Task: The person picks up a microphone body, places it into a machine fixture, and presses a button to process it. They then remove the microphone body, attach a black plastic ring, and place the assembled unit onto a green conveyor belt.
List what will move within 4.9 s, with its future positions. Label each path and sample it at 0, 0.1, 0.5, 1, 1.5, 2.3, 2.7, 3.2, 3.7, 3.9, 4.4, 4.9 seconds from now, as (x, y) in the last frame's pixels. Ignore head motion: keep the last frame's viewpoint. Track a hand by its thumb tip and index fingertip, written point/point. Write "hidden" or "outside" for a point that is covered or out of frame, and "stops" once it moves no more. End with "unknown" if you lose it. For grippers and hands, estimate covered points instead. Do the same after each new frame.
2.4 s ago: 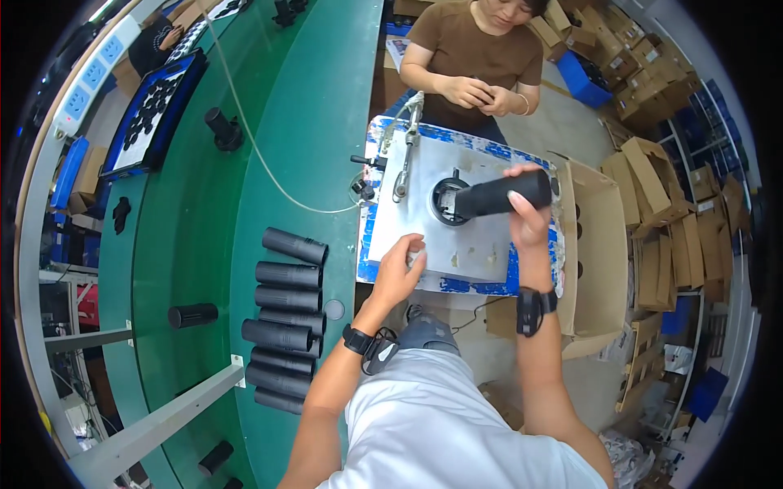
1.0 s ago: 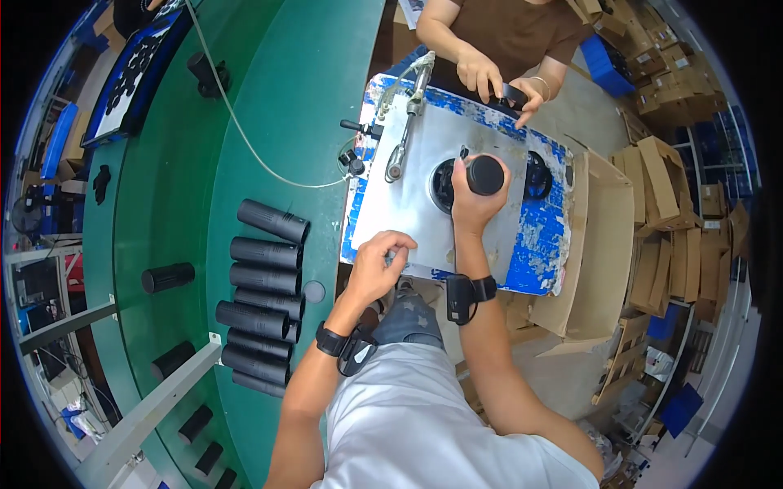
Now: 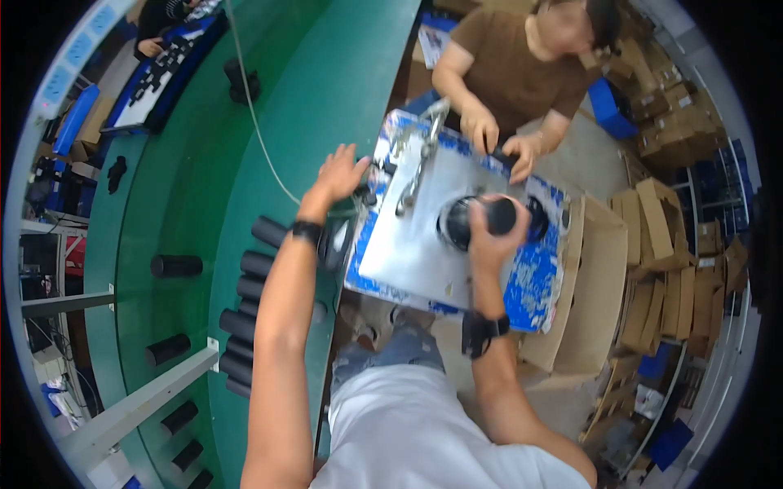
black cylindrical microphone body: (486, 218) (609, 219) (475, 237) (427, 306) (427, 317) (413, 320) (402, 306) (394, 325) (396, 351) (405, 347) (384, 308) (366, 295)
black plastic ring: (459, 224) (554, 191) (411, 276) (396, 325) (396, 330) (397, 340) (379, 324) (389, 343) (383, 388) (388, 384) (360, 324) (353, 306)
left hand: (366, 157)/(354, 142) (358, 156)/(346, 131) (407, 334)/(365, 235) (366, 361)/(329, 371) (383, 368)/(325, 325) (354, 398)/(371, 342) (316, 348)/(365, 351) (315, 356)/(389, 388) (379, 402)/(399, 377) (403, 405)/(405, 379) (379, 349)/(315, 313) (353, 355)/(287, 310)
right hand: (499, 201)/(521, 198) (621, 202)/(629, 182) (586, 192)/(531, 112) (556, 213)/(457, 174) (561, 253)/(492, 183) (550, 225)/(479, 173) (531, 208)/(449, 162) (520, 223)/(441, 171) (551, 270)/(431, 169) (556, 264)/(449, 171) (502, 255)/(437, 162) (500, 257)/(438, 159)

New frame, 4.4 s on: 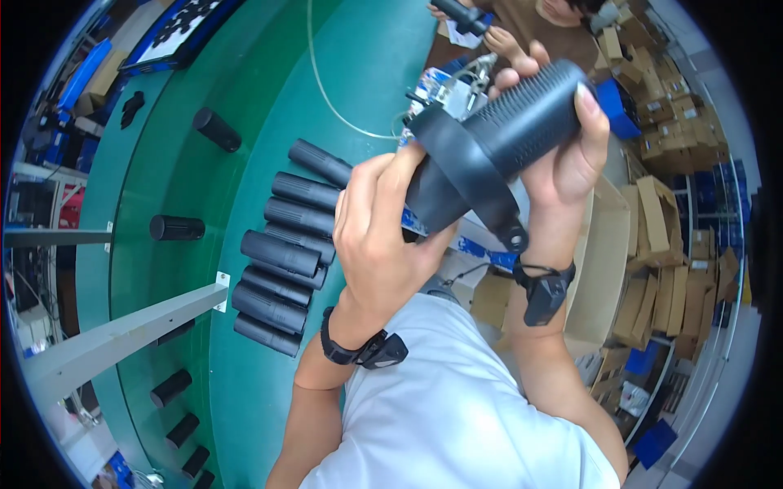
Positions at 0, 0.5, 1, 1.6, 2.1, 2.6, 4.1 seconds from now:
black cylindrical microphone body: (504, 141) (489, 128) (369, 82) (246, 81) (273, 42) stops
black plastic ring: (467, 171) (460, 156) (348, 110) (252, 99) (279, 56) stops
left hand: (466, 219)/(423, 155) (437, 229)/(387, 156) (312, 179)/(266, 158) (280, 285)/(265, 278) (311, 238)/(308, 228) (481, 191)/(478, 174) (257, 94)/(245, 74)
right hand: (590, 99)/(533, 48) (583, 112)/(532, 48) (411, 40)/(378, 31) (244, 93)/(252, 64) (327, 217)/(325, 206) (492, 169)/(502, 165) (527, 250)/(527, 252)

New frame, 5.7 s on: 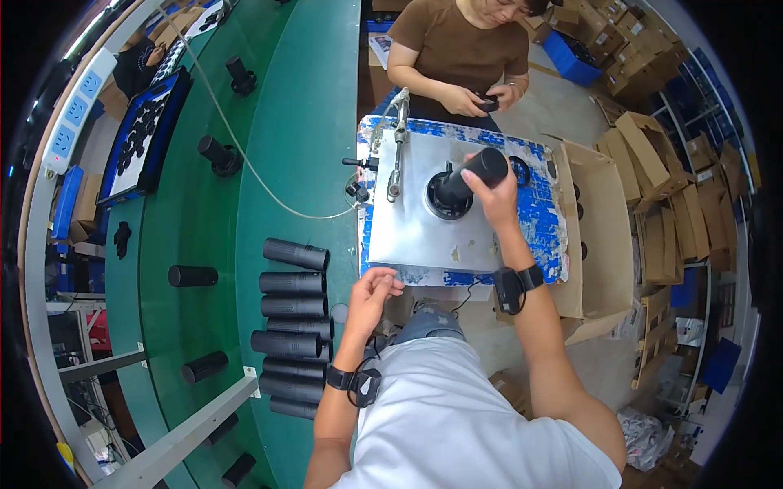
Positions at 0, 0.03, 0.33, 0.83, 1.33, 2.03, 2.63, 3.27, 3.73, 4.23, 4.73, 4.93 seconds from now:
black cylindrical microphone body: (472, 178) (470, 181) (457, 184) (456, 184) (462, 191) (498, 165) (201, 218) (205, 195) stops
black plastic ring: (448, 197) (448, 197) (448, 197) (448, 197) (448, 197) (478, 173) (217, 229) (217, 202) stops
black cylindrical microphone body: (193, 276) (193, 276) (193, 276) (193, 276) (193, 276) (193, 276) (193, 276) (193, 276) (194, 255) (399, 281) stops
left hand: (391, 278)/(399, 276) (386, 280)/(395, 278) (378, 286)/(386, 285) (387, 285)/(393, 282) (348, 167)/(345, 161) (338, 169)/(337, 158) (215, 208)/(186, 212) (176, 196)/(159, 198) (179, 256)/(164, 249) (366, 263)/(364, 235) (418, 311)/(396, 266) (405, 307)/(391, 266)
right hand: (467, 178)/(477, 160) (466, 183)/(476, 164) (447, 186)/(463, 169) (446, 194)/(449, 172) (450, 191)/(463, 172) (522, 172)/(528, 148) (353, 281)/(342, 246) (432, 295)/(427, 279) (424, 297)/(419, 282) (391, 269)/(370, 266) (413, 289)/(401, 283) (427, 298)/(418, 291)

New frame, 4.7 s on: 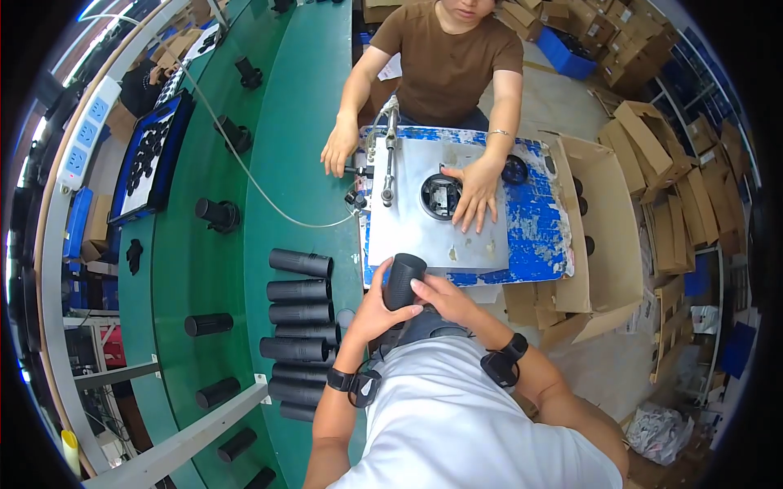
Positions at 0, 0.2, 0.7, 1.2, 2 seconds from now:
black cylindrical microphone body: (403, 284) (398, 282) (436, 227) (443, 229) (481, 235)
left hand: (418, 307)/(396, 265) (407, 305)/(391, 265) (420, 242)/(438, 210) (432, 249)/(433, 223) (455, 265)/(462, 259)
right hand: (412, 287)/(402, 281) (428, 295)/(420, 289) (449, 195)/(460, 186) (456, 189)/(460, 182) (521, 211)/(499, 189)

